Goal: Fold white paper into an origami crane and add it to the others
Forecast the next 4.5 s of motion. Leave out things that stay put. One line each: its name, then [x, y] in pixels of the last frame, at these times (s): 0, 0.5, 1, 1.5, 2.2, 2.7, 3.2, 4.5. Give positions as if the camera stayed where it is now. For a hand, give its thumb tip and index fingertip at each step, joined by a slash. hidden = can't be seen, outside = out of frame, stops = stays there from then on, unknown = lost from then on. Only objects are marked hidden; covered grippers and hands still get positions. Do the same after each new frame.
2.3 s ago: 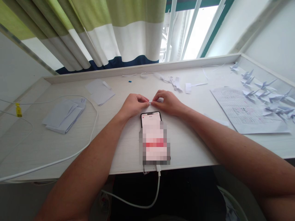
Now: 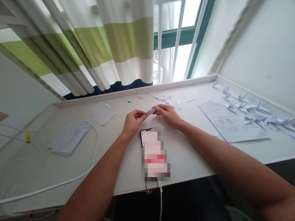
left hand: [149, 114]/[145, 114] [153, 114]/[151, 115] [151, 111]/[151, 115] [151, 112]/[151, 117] [152, 113]/[151, 114] [153, 115]/[151, 112] [150, 113]/[150, 114] [149, 112]/[148, 112]
right hand: [153, 106]/[153, 111] [151, 112]/[152, 117] [150, 114]/[152, 117] [151, 114]/[155, 119] [150, 113]/[152, 114] [151, 114]/[152, 114] [149, 114]/[149, 113] [148, 112]/[152, 112]

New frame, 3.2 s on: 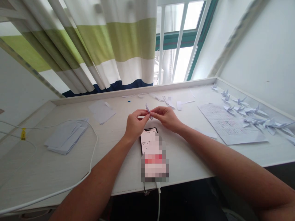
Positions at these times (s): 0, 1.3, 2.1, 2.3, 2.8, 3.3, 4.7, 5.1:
right hand: [149, 113]/[149, 113] [148, 112]/[152, 112] [149, 113]/[151, 116] [148, 113]/[151, 116] [150, 114]/[151, 115] [147, 115]/[151, 117] [146, 121]/[150, 124] [148, 117]/[149, 123]

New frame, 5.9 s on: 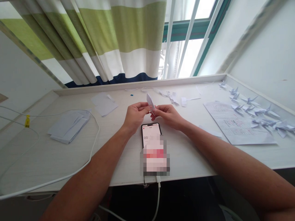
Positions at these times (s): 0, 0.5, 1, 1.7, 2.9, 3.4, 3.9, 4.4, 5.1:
partly folded white paper crane: [151, 104] [151, 105] [151, 107] [155, 109] [154, 108] [154, 109] [156, 108] stops
left hand: [156, 104]/[153, 104] [157, 105]/[151, 104] [157, 108]/[151, 105] [162, 111]/[154, 106] [158, 110]/[153, 104] [157, 111]/[150, 102] [158, 110]/[155, 105] [156, 111]/[158, 101] [156, 110]/[160, 104]
right hand: [151, 109]/[152, 115] [149, 114]/[151, 116] [154, 106]/[156, 105] [153, 108]/[155, 106] [153, 112]/[159, 107] [153, 109]/[154, 110] [155, 105]/[157, 110] [156, 102]/[156, 110] [157, 102]/[155, 104]

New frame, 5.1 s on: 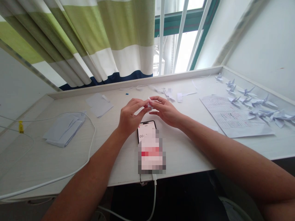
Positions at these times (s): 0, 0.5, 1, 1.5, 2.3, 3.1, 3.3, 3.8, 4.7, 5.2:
left hand: [150, 108]/[153, 102] [150, 105]/[147, 104] [151, 104]/[144, 104] [152, 107]/[148, 104] [149, 104]/[146, 103] [147, 104]/[148, 102] [149, 104]/[147, 105] [150, 104]/[148, 102] [157, 108]/[154, 107] [155, 107]/[151, 110]

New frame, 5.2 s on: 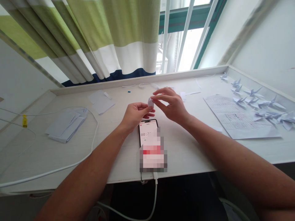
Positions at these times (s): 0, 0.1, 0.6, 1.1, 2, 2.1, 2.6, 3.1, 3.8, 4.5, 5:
partly folded white paper crane: [151, 103] [151, 102] [150, 100] [149, 102] [150, 101] [149, 102] [151, 104] [156, 107] [156, 108] [149, 104] [149, 103]
left hand: [157, 105]/[154, 108] [157, 104]/[153, 108] [150, 101]/[150, 103] [153, 100]/[152, 105] [152, 102]/[151, 103] [151, 102]/[151, 103] [155, 106]/[152, 107] [157, 112]/[156, 107] [156, 112]/[157, 110] [153, 103]/[148, 100] [151, 100]/[146, 100]
right hand: [154, 99]/[151, 101] [153, 100]/[151, 103] [151, 106]/[149, 109] [147, 104]/[152, 101] [149, 104]/[151, 102] [149, 103]/[151, 102] [152, 100]/[152, 99] [157, 101]/[159, 105] [155, 105]/[158, 108] [152, 107]/[151, 106] [148, 103]/[149, 109]

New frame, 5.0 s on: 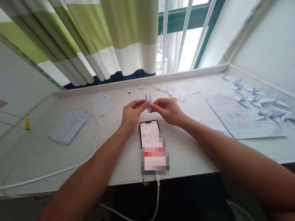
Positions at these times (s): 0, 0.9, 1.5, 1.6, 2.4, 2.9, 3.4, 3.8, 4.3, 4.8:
partly folded white paper crane: [149, 104] [150, 107] [150, 108] [150, 108] [151, 109] [153, 109] [155, 112] stops
left hand: [151, 101]/[146, 101] [151, 102]/[149, 103] [151, 100]/[150, 101] [151, 101]/[150, 101] [151, 103]/[150, 104] [150, 104]/[151, 100] [152, 107]/[153, 103] [154, 111]/[155, 103] [152, 109]/[149, 106] [153, 111]/[151, 102]
right hand: [148, 104]/[150, 110] [146, 109]/[152, 114] [148, 108]/[153, 114] [148, 109]/[153, 113] [149, 111]/[154, 115] [152, 109]/[157, 113] [155, 112]/[157, 118] [156, 111]/[157, 118] [155, 111]/[157, 117] [155, 113]/[159, 118]

